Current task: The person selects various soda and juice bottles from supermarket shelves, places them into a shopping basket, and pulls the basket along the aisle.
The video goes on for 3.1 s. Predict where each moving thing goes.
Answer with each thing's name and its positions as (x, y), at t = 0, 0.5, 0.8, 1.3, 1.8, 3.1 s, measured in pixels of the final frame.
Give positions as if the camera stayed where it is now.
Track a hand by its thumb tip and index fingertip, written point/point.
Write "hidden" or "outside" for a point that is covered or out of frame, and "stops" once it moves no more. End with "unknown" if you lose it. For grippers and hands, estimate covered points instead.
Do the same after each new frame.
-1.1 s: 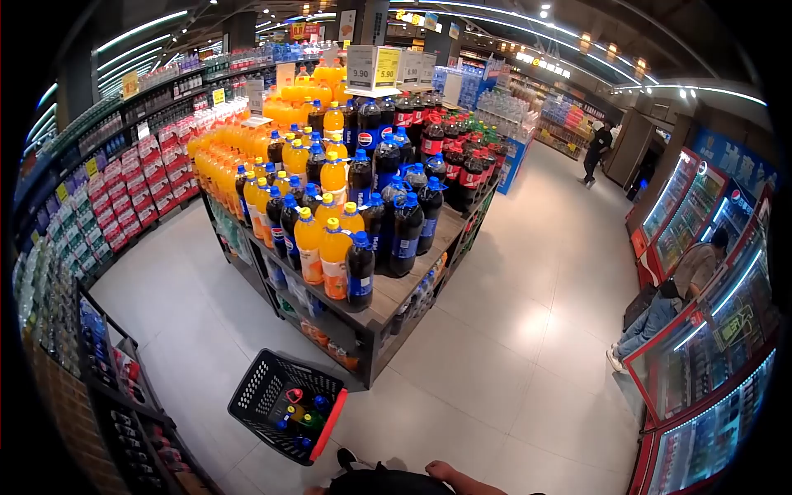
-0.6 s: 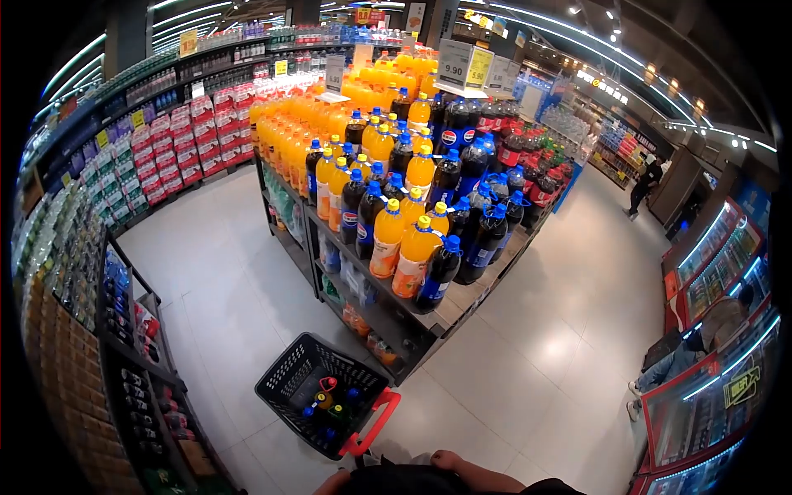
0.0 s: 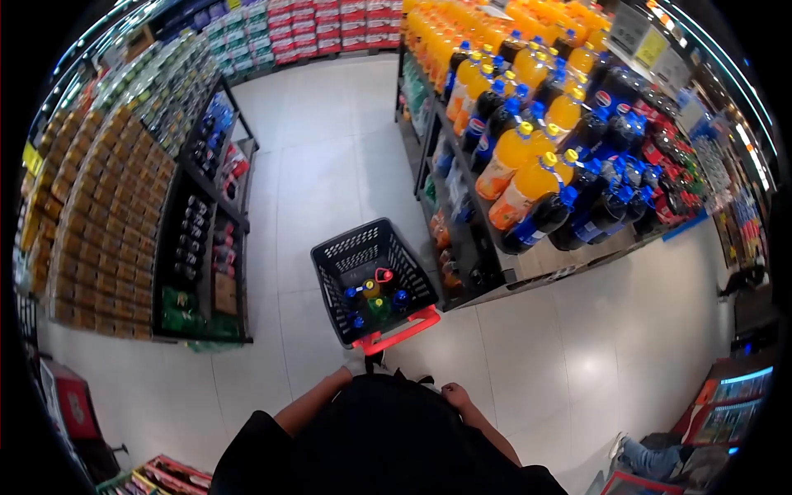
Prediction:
black shopping basket with red handle: (371, 283) (363, 285) (361, 286) (366, 266) (367, 243) (347, 192)
left hand: (380, 371)/(383, 369) (353, 361)/(350, 359) (381, 342)/(378, 350) (371, 328)/(365, 333) (351, 287)/(347, 293) (300, 267)/(302, 269)
right hand: (441, 389)/(442, 388) (409, 340)/(402, 322) (386, 342)/(396, 339) (376, 312)/(388, 316) (359, 280)/(370, 285) (346, 199)/(356, 203)

